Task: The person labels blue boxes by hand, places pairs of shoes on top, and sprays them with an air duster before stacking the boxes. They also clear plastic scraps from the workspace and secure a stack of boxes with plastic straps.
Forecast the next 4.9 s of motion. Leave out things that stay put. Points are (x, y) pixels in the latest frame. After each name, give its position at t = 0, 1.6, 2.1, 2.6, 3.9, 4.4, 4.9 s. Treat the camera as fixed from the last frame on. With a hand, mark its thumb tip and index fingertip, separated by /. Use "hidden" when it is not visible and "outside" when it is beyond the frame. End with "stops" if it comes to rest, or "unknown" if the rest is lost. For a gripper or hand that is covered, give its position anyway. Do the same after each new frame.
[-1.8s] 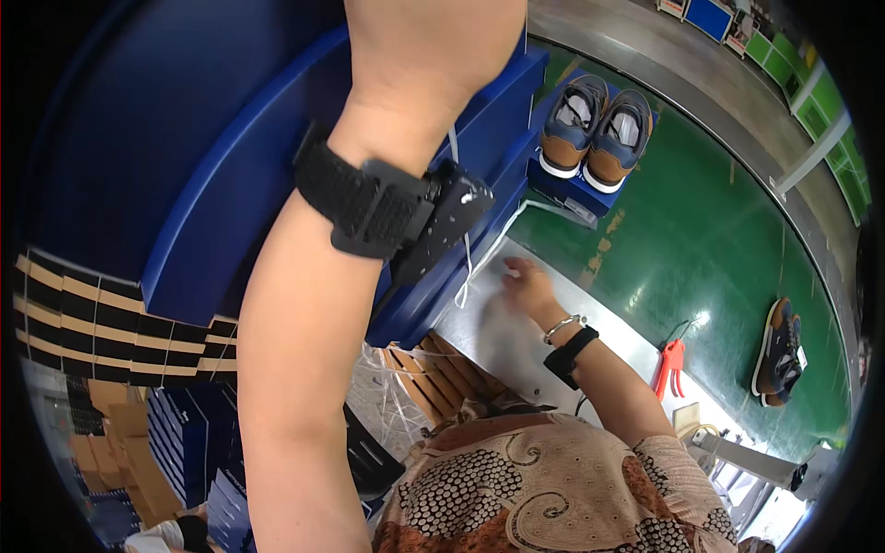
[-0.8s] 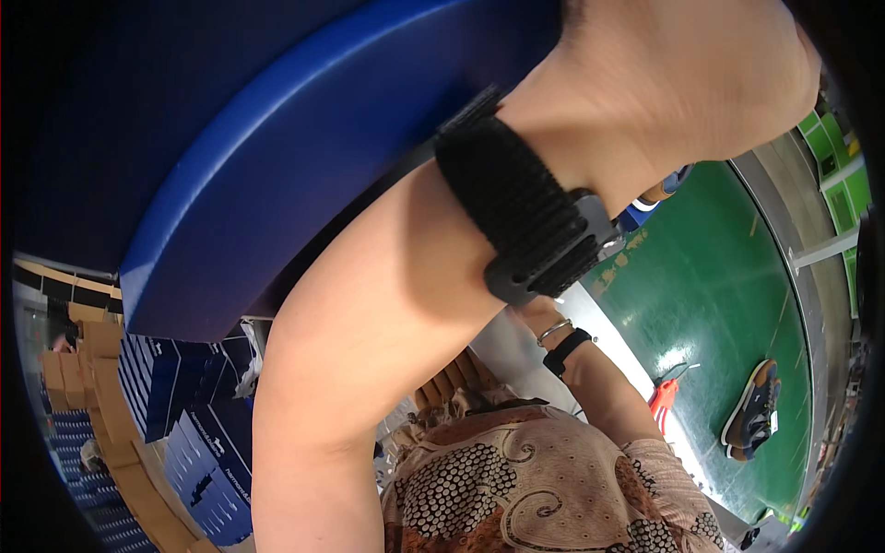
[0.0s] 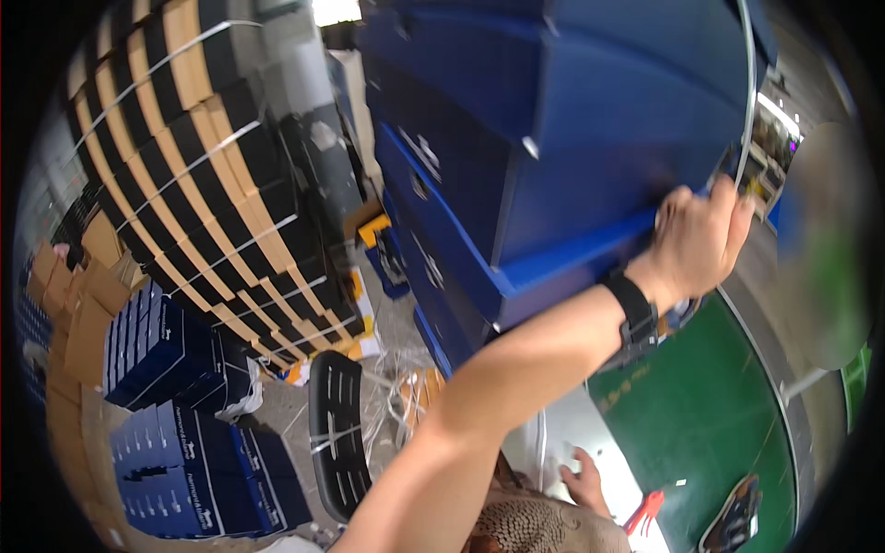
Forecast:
blue shoe box: hidden (810, 173) (748, 466) (758, 423) (748, 417) (749, 413) (741, 410)
white barcode label: (754, 525) (754, 525) (754, 525) (766, 507) (779, 451) stops
translucent white plastic strap: (748, 111) (421, 396) hidden hidden hidden hidden hidden
left hand: (748, 206)/(727, 205) (481, 430)/(487, 428) (742, 458)/(780, 433) (766, 428)/(777, 393) (751, 444)/(748, 433) (747, 439)/(745, 427) (751, 427)/(761, 410)

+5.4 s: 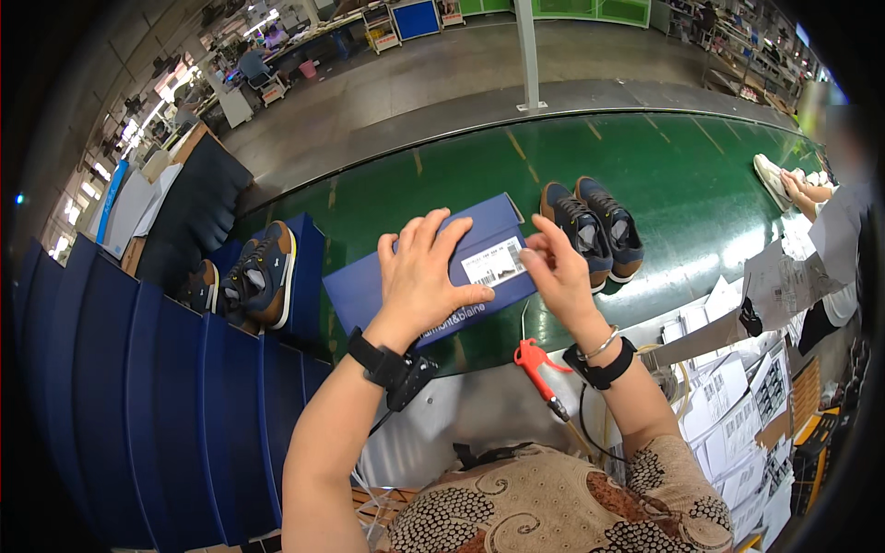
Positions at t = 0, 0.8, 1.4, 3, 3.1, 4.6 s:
blue shoe box: (431, 274) (421, 265) (407, 257) (418, 251) (419, 250) (397, 280)
pair of navy and brown sneakers: (592, 231) (580, 234) (454, 206) (392, 248) stops
red air duster gun: (536, 366) (536, 366) (536, 366) (516, 299) (521, 313) (509, 387)
left hand: (489, 295)/(463, 225) (434, 340)/(420, 305) (393, 270)/(373, 260) (373, 282)/(363, 270) (374, 280)/(363, 270) (516, 543)/(518, 544)
right hand: (523, 256)/(538, 221) (609, 271)/(597, 257) (474, 246)/(464, 231) (508, 314)/(512, 290) (517, 333)/(521, 307) (512, 377)/(496, 357)

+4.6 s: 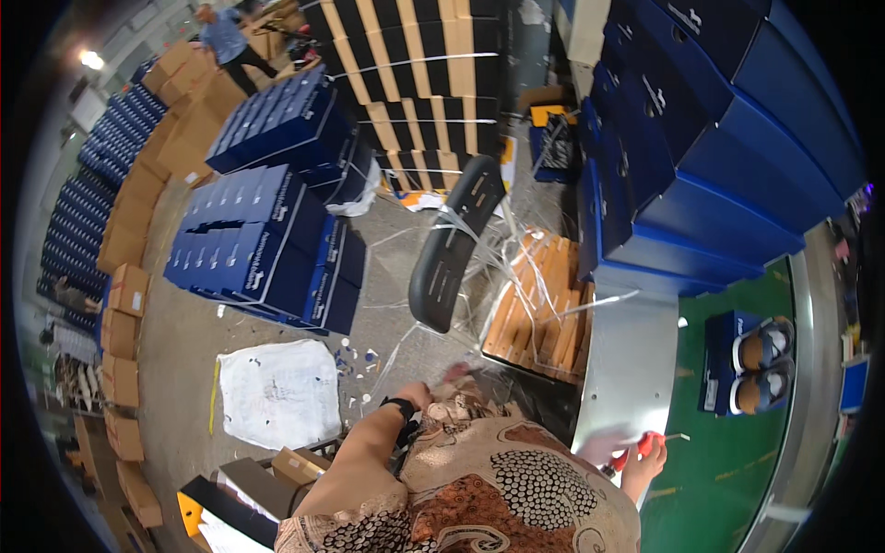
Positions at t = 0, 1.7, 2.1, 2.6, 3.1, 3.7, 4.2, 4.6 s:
red air duster gun: (637, 449) (648, 425) stops
translucent white plastic strap: (606, 300) (623, 304) (558, 234) (460, 149) (214, 212) (192, 417) (213, 383) (211, 322)
left hand: (430, 397)/(424, 395) (579, 294)/(582, 282) (534, 246)/(531, 244) (418, 139)/(423, 141) (167, 243)/(178, 237) (120, 456)/(117, 450) (180, 410)/(178, 408) (200, 343)/(197, 336)
right hand: (634, 449)/(656, 439) (575, 326)/(575, 330) (504, 284)/(502, 280) (572, 192)/(592, 186) (454, 175)/(466, 132) (395, 239)/(382, 226) (218, 289)/(214, 281) (215, 330)/(215, 334)

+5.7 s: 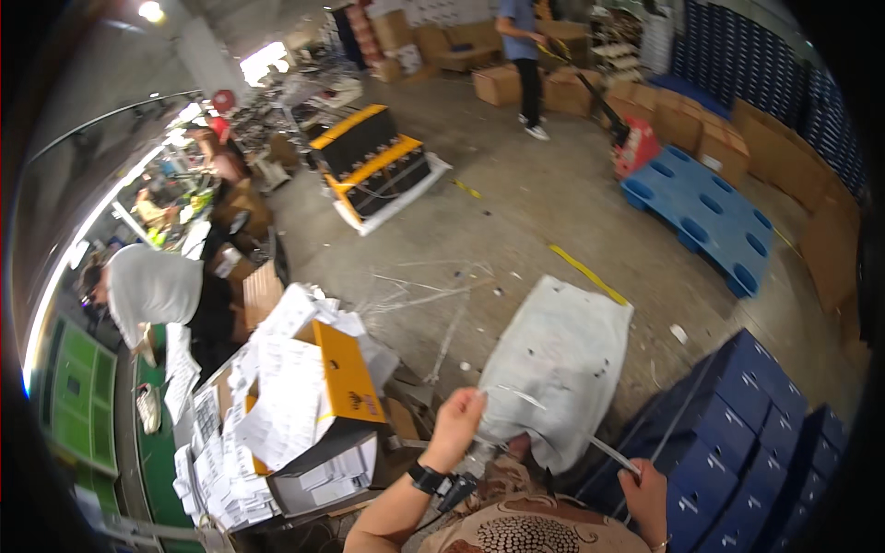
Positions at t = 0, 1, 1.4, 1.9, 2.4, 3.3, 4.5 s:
translucent white plastic strap: (588, 440) (551, 498) (397, 541) (354, 532) hidden hidden hidden
left hand: (479, 396)/(481, 398) (469, 533)/(473, 516) outside outside unknown
right hand: (621, 473)/(627, 467) (540, 514)/(537, 510) (398, 533)/(410, 527) (372, 533)/(385, 524) (390, 477)/(399, 471) (353, 519)/(362, 512) outside/(344, 552)

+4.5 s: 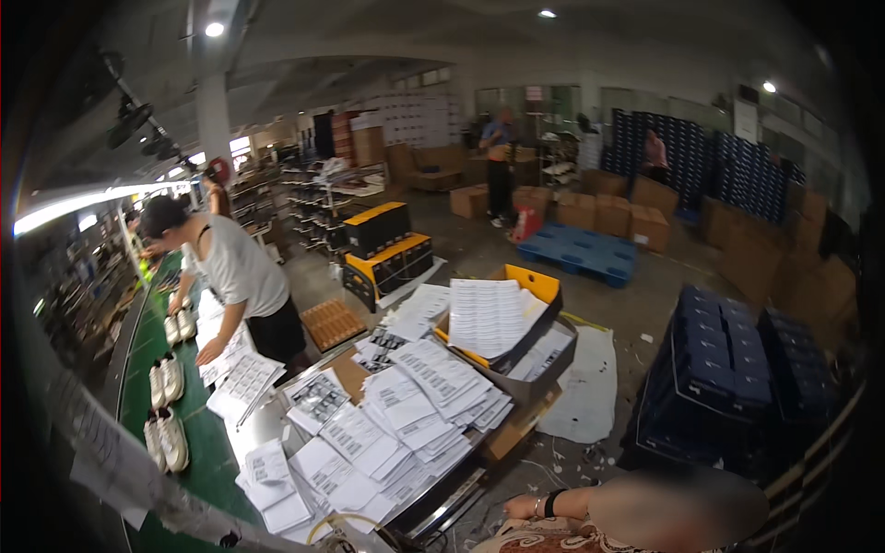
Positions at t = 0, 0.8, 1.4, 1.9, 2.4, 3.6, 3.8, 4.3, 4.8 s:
translucent white plastic strap: hidden hidden hidden hidden (587, 435) (605, 282) (607, 320) (633, 342) (650, 291)
left hand: outside outside outside/(358, 547) (357, 551)/(359, 540) outside (468, 499)/(458, 501) (499, 454)/(487, 451) (645, 381)/(642, 371) (591, 346)/(588, 354)
right hand: (503, 520)/(507, 517) (516, 518)/(522, 518) (510, 517)/(515, 518) (516, 520)/(520, 519) (590, 430)/(596, 438) (578, 269)/(580, 271) (581, 306)/(578, 306) (646, 330)/(636, 332) (703, 243)/(700, 244)

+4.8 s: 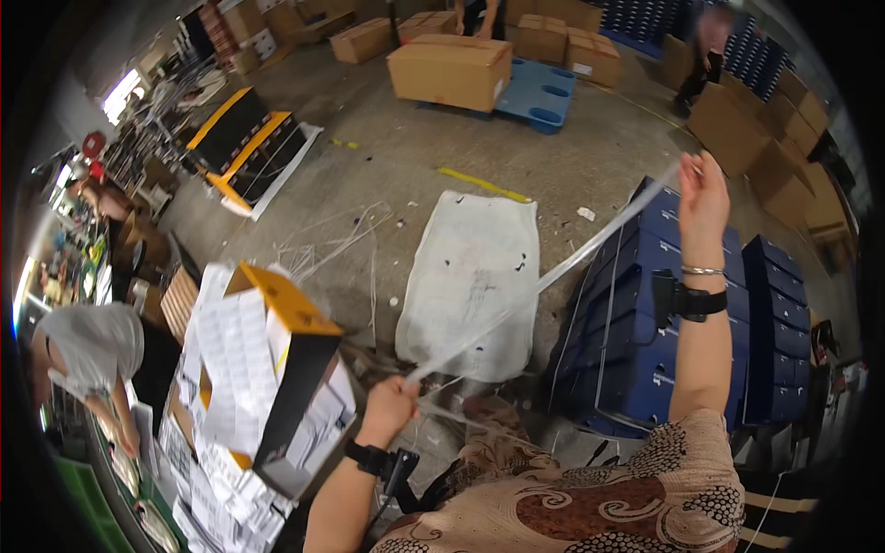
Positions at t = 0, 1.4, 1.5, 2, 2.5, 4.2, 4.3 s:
translucent white plastic strap: (546, 281) (474, 279) (454, 299) hidden hidden hidden hidden
left hand: (409, 386)/(408, 393) (458, 522)/(449, 526) (478, 533)/(472, 537) (455, 544)/(455, 543) outside unknown
right hand: (707, 163)/(698, 159) (476, 310)/(481, 297) (455, 328)/(458, 319) (430, 442)/(436, 441) (380, 513)/(381, 511) outside outside

